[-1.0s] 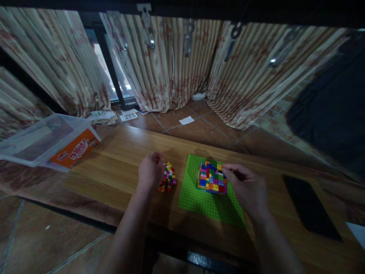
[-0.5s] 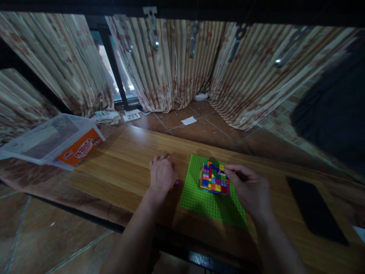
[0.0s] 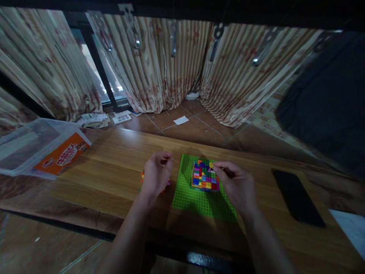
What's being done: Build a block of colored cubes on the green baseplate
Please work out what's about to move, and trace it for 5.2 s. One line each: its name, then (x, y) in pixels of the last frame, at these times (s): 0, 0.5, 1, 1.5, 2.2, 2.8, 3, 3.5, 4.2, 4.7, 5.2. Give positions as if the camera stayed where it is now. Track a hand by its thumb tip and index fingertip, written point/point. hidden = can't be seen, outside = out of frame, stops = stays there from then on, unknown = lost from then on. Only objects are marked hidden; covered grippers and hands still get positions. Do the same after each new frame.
small yellow brick: hidden (198, 170) (200, 172) hidden hidden hidden hidden hidden (197, 170) (200, 172) (211, 170)
left hand: (172, 159)/(173, 158) (198, 171)/(196, 164) (201, 171)/(198, 166) (194, 169)/(189, 165) (196, 170)/(191, 167) (195, 170)/(192, 167) (196, 171)/(192, 168) (195, 170)/(191, 168) (200, 174)/(197, 163) (203, 177)/(201, 168) (175, 168)/(178, 169)
right hand: (214, 168)/(211, 166) (202, 173)/(195, 168) (208, 171)/(204, 172) (213, 171)/(208, 171) (215, 169)/(210, 168) (212, 169)/(210, 170) (212, 168)/(209, 170) (212, 169)/(207, 171) (200, 173)/(196, 171) (203, 172)/(200, 174) (213, 172)/(210, 172)

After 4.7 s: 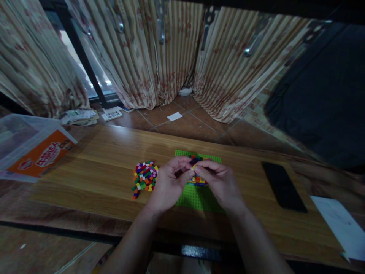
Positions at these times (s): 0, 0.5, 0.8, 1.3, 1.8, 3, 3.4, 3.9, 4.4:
small yellow brick: (193, 167) (204, 165) (201, 168) (202, 166) (202, 166) (201, 166) (201, 166) (201, 166) hidden
left hand: (196, 172)/(193, 163) (168, 165)/(171, 165) (163, 167)/(167, 168) (162, 166)/(165, 168) (162, 165)/(165, 166) (150, 170)/(156, 167) (153, 169)/(158, 167) (153, 169)/(157, 168) (182, 168)/(181, 165)
right hand: (196, 167)/(193, 170) (206, 167)/(204, 168) (202, 168)/(201, 169) (205, 167)/(201, 167) (205, 167)/(202, 166) (203, 163)/(204, 162) (204, 163)/(204, 162) (203, 162)/(203, 162) (191, 171)/(189, 167)

